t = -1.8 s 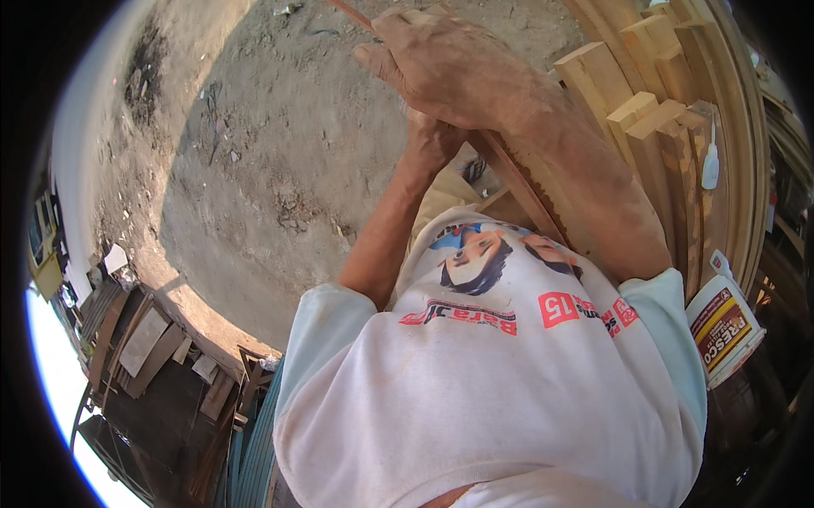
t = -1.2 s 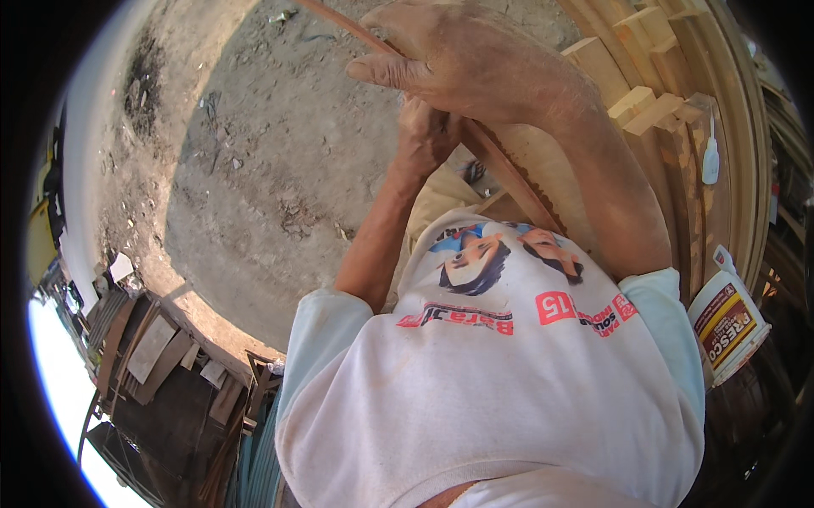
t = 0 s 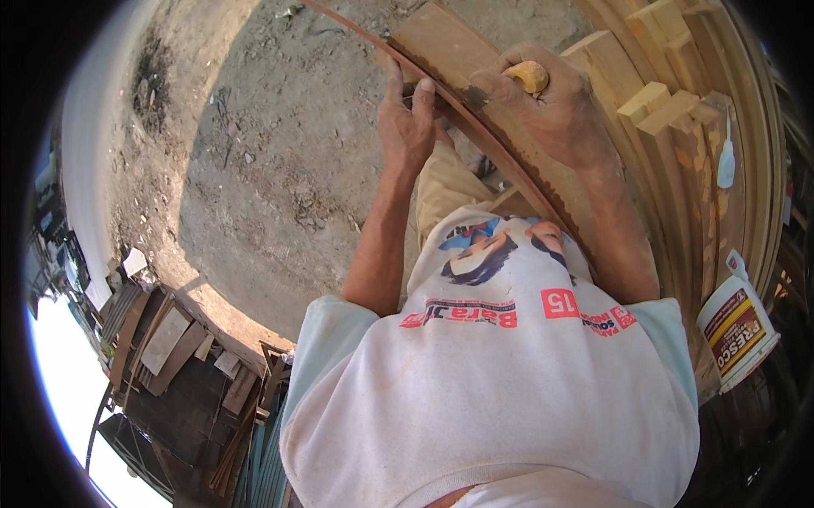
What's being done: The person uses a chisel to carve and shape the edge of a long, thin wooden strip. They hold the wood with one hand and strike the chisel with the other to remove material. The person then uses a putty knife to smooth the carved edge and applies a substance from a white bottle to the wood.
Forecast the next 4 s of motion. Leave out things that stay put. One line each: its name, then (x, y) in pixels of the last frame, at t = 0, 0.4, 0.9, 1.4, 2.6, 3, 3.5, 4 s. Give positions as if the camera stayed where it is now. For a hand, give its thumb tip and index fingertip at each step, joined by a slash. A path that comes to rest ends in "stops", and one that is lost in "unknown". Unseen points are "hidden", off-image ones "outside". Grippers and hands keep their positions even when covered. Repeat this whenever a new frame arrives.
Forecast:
putty knife with wooden handle: (515, 80) (497, 74) (478, 76) hidden hidden (476, 101) (522, 132) (553, 163)
left hand: (429, 81)/(395, 59) (430, 81)/(397, 60) (477, 107)/(471, 87) (472, 117)/(462, 89) (472, 124)/(469, 99) (473, 115)/(467, 87) (472, 128)/(442, 88) (457, 127)/(427, 93)
right hand: (481, 81)/(503, 75) (457, 91)/(487, 80) (431, 87)/(474, 64) (382, 92)/(423, 80) (370, 95)/(406, 69) (445, 98)/(453, 85) (512, 120)/(512, 114) (534, 166)/(549, 153)

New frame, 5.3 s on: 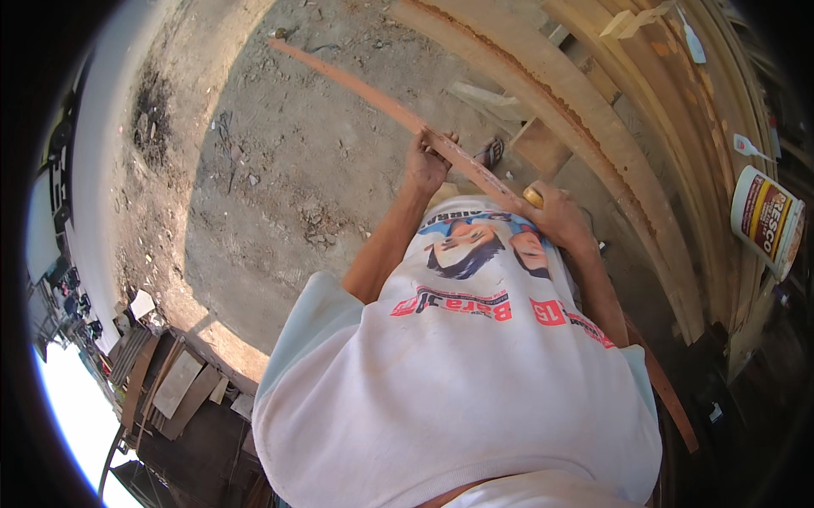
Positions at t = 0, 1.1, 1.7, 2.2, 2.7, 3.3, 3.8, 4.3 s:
long thin reddish wooden strip: (481, 175) (488, 228) (487, 232) (484, 226) (479, 223) (477, 225) (484, 231) (477, 224)
putty knife with wooden handle: (532, 197) (470, 189) (464, 207) (462, 206) (453, 199) (444, 191) (458, 154) (444, 179)
left hand: (418, 130)/(435, 131) (471, 199)/(478, 196) (449, 204)/(477, 196) (446, 202)/(478, 192) (444, 195)/(475, 185) (447, 207)/(478, 193) (440, 201)/(476, 196) (437, 194)/(468, 184)
right hand: (515, 202)/(531, 199) (478, 207)/(474, 186) (467, 216)/(464, 201) (465, 220)/(460, 204) (461, 213)/(456, 197) (452, 208)/(450, 192) (451, 169)/(450, 157) (449, 185)/(450, 175)

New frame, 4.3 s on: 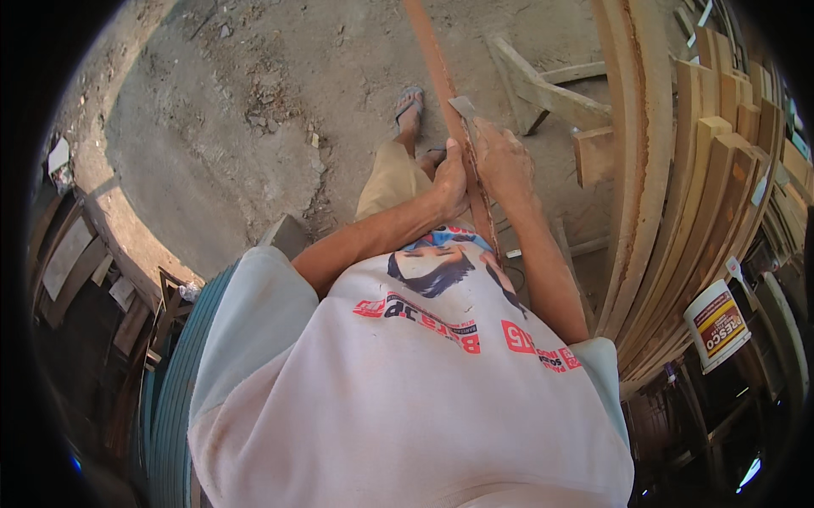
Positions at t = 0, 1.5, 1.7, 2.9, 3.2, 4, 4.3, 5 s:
long thin reddish wooden strip: (473, 184) (479, 181) (479, 185) (501, 194) (485, 190) (480, 181) (488, 174) (580, 171)
putty knife with wooden handle: (474, 122) (497, 98) (475, 121) (507, 205) (513, 225) (501, 244) (514, 249) (598, 261)
left hand: (448, 131)/(485, 140) (450, 135)/(488, 152) (446, 130)/(485, 148) (480, 121)/(493, 144) (480, 126)/(480, 142) (467, 91)/(475, 105) (471, 75)/(477, 87) (585, 124)/(572, 130)
right hand: (480, 132)/(481, 121) (502, 109)/(500, 101) (486, 136)/(491, 122) (524, 206)/(522, 220) (505, 217)/(512, 232) (487, 256)/(507, 254) (504, 260)/(523, 260) (585, 266)/(600, 271)

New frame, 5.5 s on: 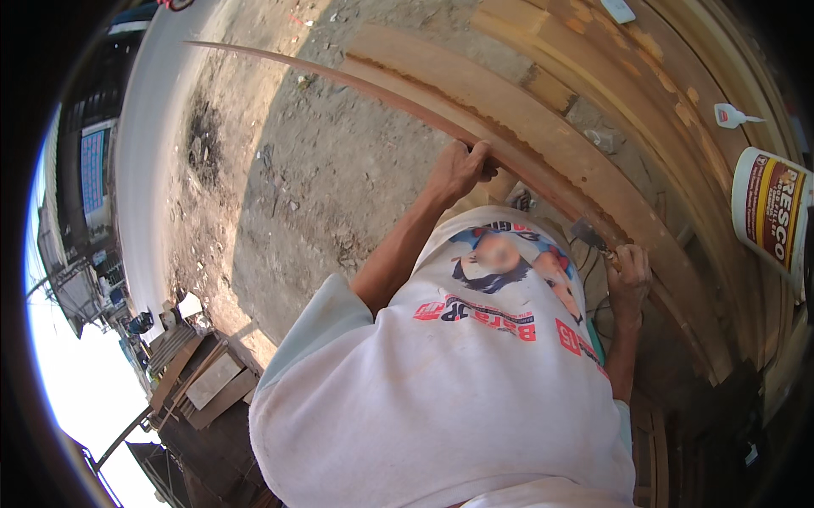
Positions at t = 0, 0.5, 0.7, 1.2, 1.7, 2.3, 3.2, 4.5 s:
long thin reddish wooden strip: (509, 165) (502, 144) (493, 139) (481, 138) (479, 131) (489, 142) (467, 124) (461, 119)
putty knife with wooden handle: (602, 248) (615, 246) (619, 248) (621, 251) (596, 202) (554, 151) stops
small white glue bottle: (617, 8) (617, 8) (617, 8) (617, 8) (617, 8) (617, 8) (583, 28) (634, 18)
small white glue bottle with red label: (730, 116) (730, 116) (730, 116) (730, 116) (730, 116) (730, 116) (730, 116) (646, 85)
left hand: (488, 143)/(491, 162) (474, 115)/(475, 135) (444, 99)/(449, 113) (433, 95)/(446, 109) (434, 93)/(447, 107) (429, 96)/(442, 110) (435, 98)/(447, 113) (440, 100)/(449, 115)
right hand: (612, 259)/(620, 251) (617, 254)/(625, 252) (622, 254)/(629, 253) (621, 257)/(630, 255) (592, 210)/(605, 210) (568, 146)/(584, 133) (577, 34)/(594, 30) (634, 78)/(646, 75)

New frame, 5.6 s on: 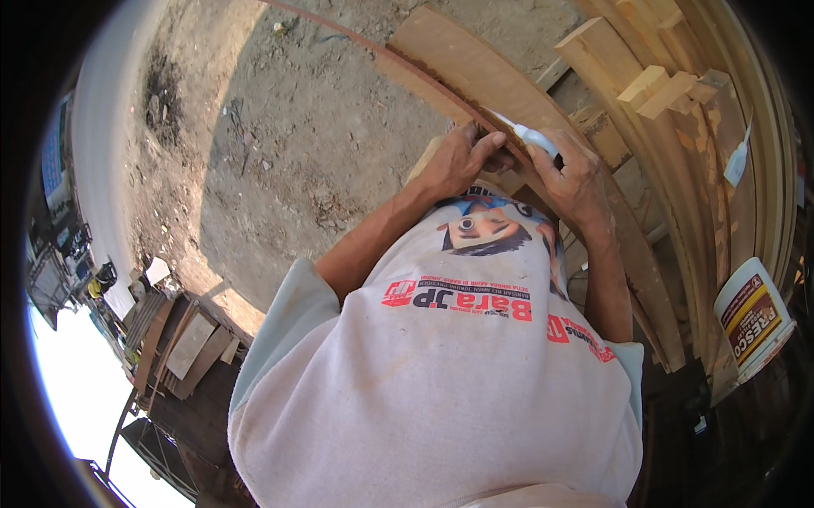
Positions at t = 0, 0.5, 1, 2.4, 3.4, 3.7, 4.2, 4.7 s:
long thin reddish wooden strip: (509, 144) (509, 144) (510, 144) (511, 145) (513, 150) (512, 152) (529, 169) (533, 185)
small white glue bottle with red label: (535, 140) (528, 137) (527, 137) (537, 153) (562, 161) (612, 165) (745, 207) (749, 209)
left hand: (499, 133)/(502, 135) (500, 133)/(504, 136) (500, 134)/(502, 138) (501, 135)/(503, 139) (500, 133)/(502, 137) (496, 131)/(496, 137) (492, 128)/(491, 134) (475, 123)/(473, 128)
right hand: (536, 147)/(539, 135) (529, 144)/(532, 132) (526, 143)/(529, 133) (537, 159)/(541, 149) (558, 168)/(564, 156) (607, 174)/(621, 159) (737, 204)/(740, 205) (725, 214)/(744, 223)

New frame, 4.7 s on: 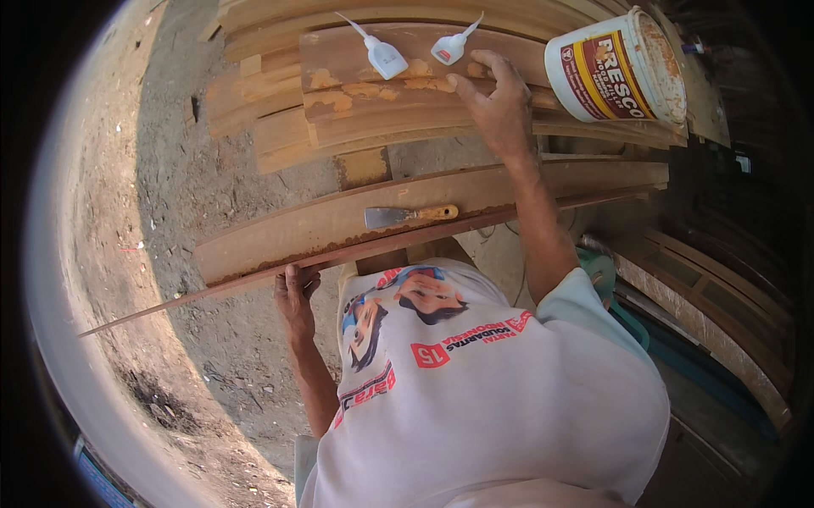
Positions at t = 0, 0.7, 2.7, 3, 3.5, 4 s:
long thin reddish wooden strip: (369, 248) (336, 253) (316, 260) (306, 261) stops
left hand: (290, 265)/(300, 264) (284, 264)/(291, 264) (271, 271)/(278, 274) (269, 265)/(276, 264) (277, 265)/(278, 260) (278, 264)/(277, 259)
right hand: (461, 78)/(482, 54) (617, 46)/(617, 35) (586, 28)/(592, 23) (294, 221)/(295, 217) (260, 261)/(263, 254) (260, 261)/(260, 255)

